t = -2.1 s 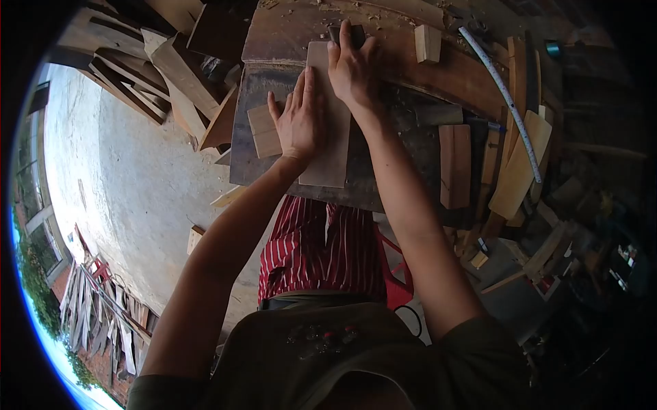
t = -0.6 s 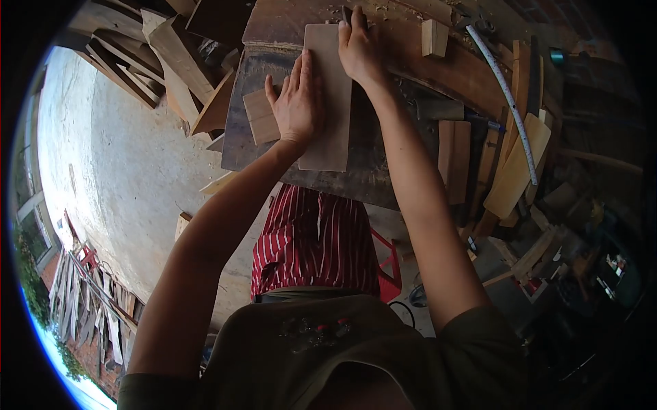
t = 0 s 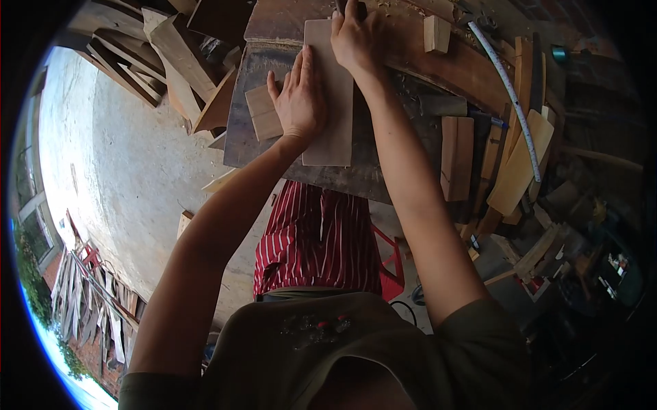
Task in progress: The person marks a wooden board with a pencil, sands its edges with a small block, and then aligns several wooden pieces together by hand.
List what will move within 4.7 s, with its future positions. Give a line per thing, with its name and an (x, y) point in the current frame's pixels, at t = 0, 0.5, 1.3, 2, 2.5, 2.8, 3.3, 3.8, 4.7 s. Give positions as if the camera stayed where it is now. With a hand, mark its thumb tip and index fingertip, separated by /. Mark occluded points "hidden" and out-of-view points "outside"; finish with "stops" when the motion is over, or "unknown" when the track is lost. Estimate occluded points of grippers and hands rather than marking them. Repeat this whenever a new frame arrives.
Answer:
flat rectangular wooden board: (330, 93) (327, 78) (336, 74) (337, 73) (337, 71) (335, 66) (333, 63) stops
dark gray sanding block: (351, 14) (352, 125) (394, 127) (376, 130) (370, 118) (381, 119) (380, 122) (374, 123) (377, 115)
left hand: (316, 73)/(306, 45) (310, 65)/(289, 37) (317, 46)/(285, 28) (340, 45)/(296, 25) (340, 45)/(299, 23) (334, 44)/(287, 28) (330, 35)/(282, 24) (330, 37)/(284, 24) (326, 33)/(277, 24)
right hand: (334, 15)/outside (336, 125)/(358, 94) (405, 121)/(393, 108) (376, 127)/(370, 107) (370, 118)/(374, 101) (379, 118)/(377, 104) (385, 117)/(372, 112) (369, 122)/(375, 105) (383, 112)/(376, 98)

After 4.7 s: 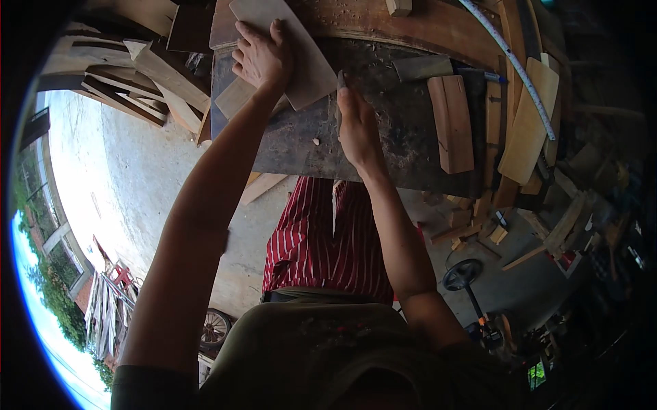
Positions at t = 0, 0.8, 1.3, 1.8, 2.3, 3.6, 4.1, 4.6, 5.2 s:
flat rectangular wooden board: (291, 47) (283, 49) (279, 49) (280, 44) (285, 43) (299, 44) (294, 46) (294, 29) (292, 28)
dark gray sanding block: (343, 90) (336, 88) (325, 87) (349, 53) (337, 55) (333, 76) (332, 83) (324, 57) (318, 74)
left hand: (277, 23)/(231, 28) (275, 22)/(230, 24) (265, 21)/(220, 34) (267, 19)/(224, 31) (275, 16)/(230, 21) (294, 35)/(275, 12) (291, 36)/(270, 15) (286, 32)/(271, 10) (280, 36)/(268, 10)
right hand: (346, 85)/(342, 74) (330, 85)/(339, 70) (306, 95)/(336, 64) (329, 58)/(364, 38) (323, 59)/(351, 40) (327, 77)/(336, 60) (323, 91)/(344, 66) (314, 70)/(332, 41) (310, 91)/(323, 51)

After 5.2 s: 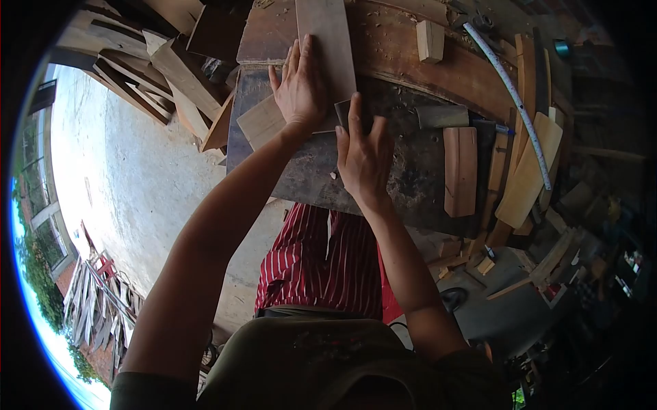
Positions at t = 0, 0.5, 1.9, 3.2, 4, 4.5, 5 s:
flat rectangular wooden board: (327, 59) (324, 59) (329, 59) (340, 71) (325, 69) (322, 95) (327, 100)
dark gray sanding block: (350, 115) (349, 49) (358, 119) (394, 145) (391, 145) (386, 150) (393, 124)
left hand: (314, 66)/(306, 36) (314, 62)/(304, 36) (314, 66)/(299, 37) (345, 70)/(345, 32) (317, 41)/(348, 12) (308, 67)/(307, 34) (366, 115)/(363, 90)
right hand: (339, 129)/(359, 93) (338, 58)/(356, 32) (354, 123)/(369, 105) (402, 144)/(394, 128) (390, 148)/(399, 134) (400, 142)/(392, 126) (397, 120)/(380, 125)

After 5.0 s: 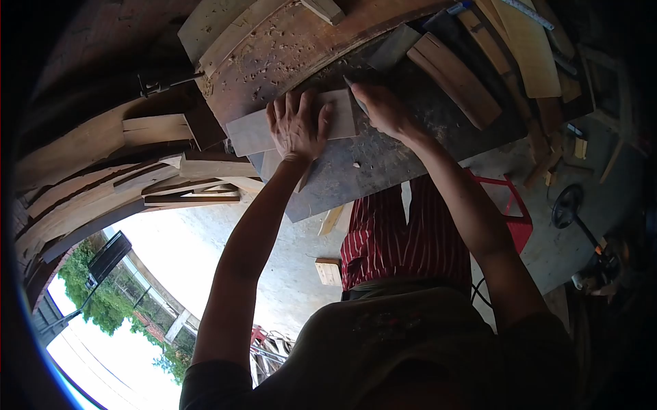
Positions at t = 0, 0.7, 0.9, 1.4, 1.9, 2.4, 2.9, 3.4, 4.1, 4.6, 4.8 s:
flat rectangular wooden board: (293, 122) (295, 125) (295, 128) (294, 129) (292, 129) (287, 130) (288, 127) (287, 126) (285, 126) (283, 131) (280, 134)
dark gray sanding block: (357, 93) (362, 111) (357, 97) (354, 100) (360, 113) (334, 79) (345, 111) (331, 68) (391, 98) (324, 90) (327, 99)
left hand: (330, 107)/(312, 91) (336, 116)/(325, 98) (334, 115)/(321, 97) (335, 116)/(321, 98) (333, 115)/(319, 96) (323, 106)/(306, 95) (324, 104)/(306, 90) (320, 104)/(304, 93) (339, 85)/(326, 83) (293, 103)/(288, 98) (292, 102)/(289, 101)
right hand: (353, 90)/(351, 101) (363, 111)/(363, 108) (352, 102)/(349, 97) (357, 92)/(352, 91) (353, 122)/(358, 102) (327, 93)/(339, 62) (340, 112)/(349, 78) (321, 76)/(334, 44) (392, 94)/(386, 74) (324, 99)/(315, 66) (315, 103)/(314, 72)

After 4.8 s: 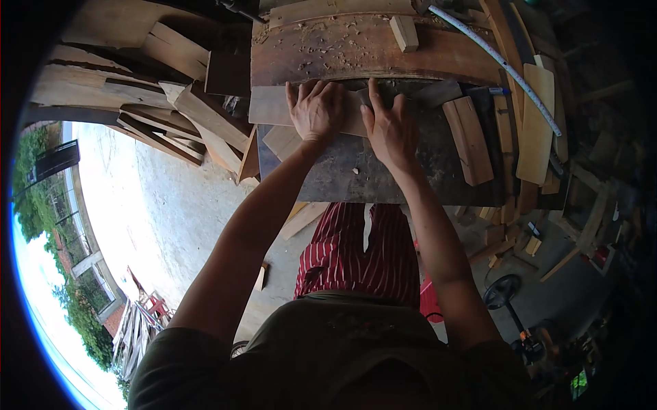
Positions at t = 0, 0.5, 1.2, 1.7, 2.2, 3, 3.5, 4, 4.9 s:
flat rectangular wooden board: (311, 110) (332, 115) (399, 133) (363, 123) (379, 131) (381, 130) (345, 104) (331, 118) (338, 123)
dark gray sanding block: (372, 102) (398, 116) (460, 133) (374, 97) (377, 74) (376, 69) (382, 85) (366, 140) (358, 137)
left hand: (340, 88)/(335, 87) (353, 80)/(348, 90) (377, 83)/(387, 71) (360, 116)/(344, 97) (402, 100)/(383, 89) (394, 99)/(375, 90) (308, 66)/(295, 39) (294, 63)/(270, 60) (318, 85)/(290, 70)
right hand: (361, 100)/(374, 76) (406, 101)/(393, 92) (428, 139)/(470, 92) (375, 91)/(380, 48) (364, 88)/(375, 54) (380, 66)/(388, 46) (370, 79)/(366, 88) (358, 145)/(366, 119) (346, 143)/(358, 108)

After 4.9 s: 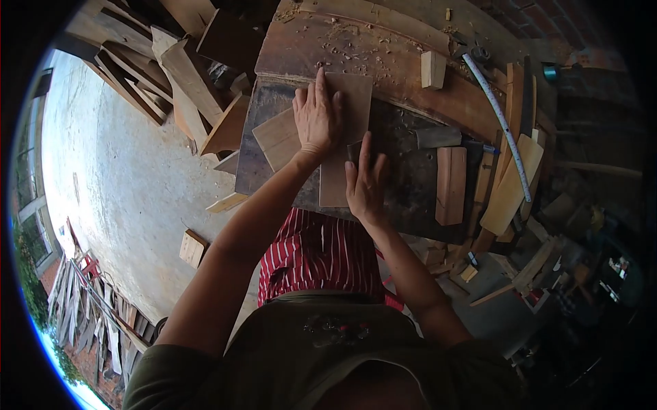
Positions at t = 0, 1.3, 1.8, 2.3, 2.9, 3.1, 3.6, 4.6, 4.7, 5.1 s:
dark gray sanding block: (358, 158) (363, 130) (359, 157) (357, 162) (349, 189) (369, 223) (391, 218) (412, 195) stops
small black handheld tool: hidden hidden hidden hidden hidden hidden hidden (535, 210) (536, 202) (531, 249)
left hand: (336, 93)/(313, 67) (349, 96)/(326, 71) (347, 95)/(325, 71) (348, 95)/(327, 72) (350, 95)/(327, 71) (351, 96)/(312, 66) (373, 101)/(358, 61) (294, 127)/(297, 103) (275, 149)/(278, 126) (293, 164)/(302, 143)
right hand: (344, 160)/(368, 130) (358, 138)/(382, 120) (354, 167)/(377, 146) (354, 173)/(379, 150) (346, 203)/(370, 180) (364, 238)/(388, 219) (388, 235)/(415, 221) (534, 217)/(545, 211) (528, 210)/(536, 199) (525, 253)/(521, 253)

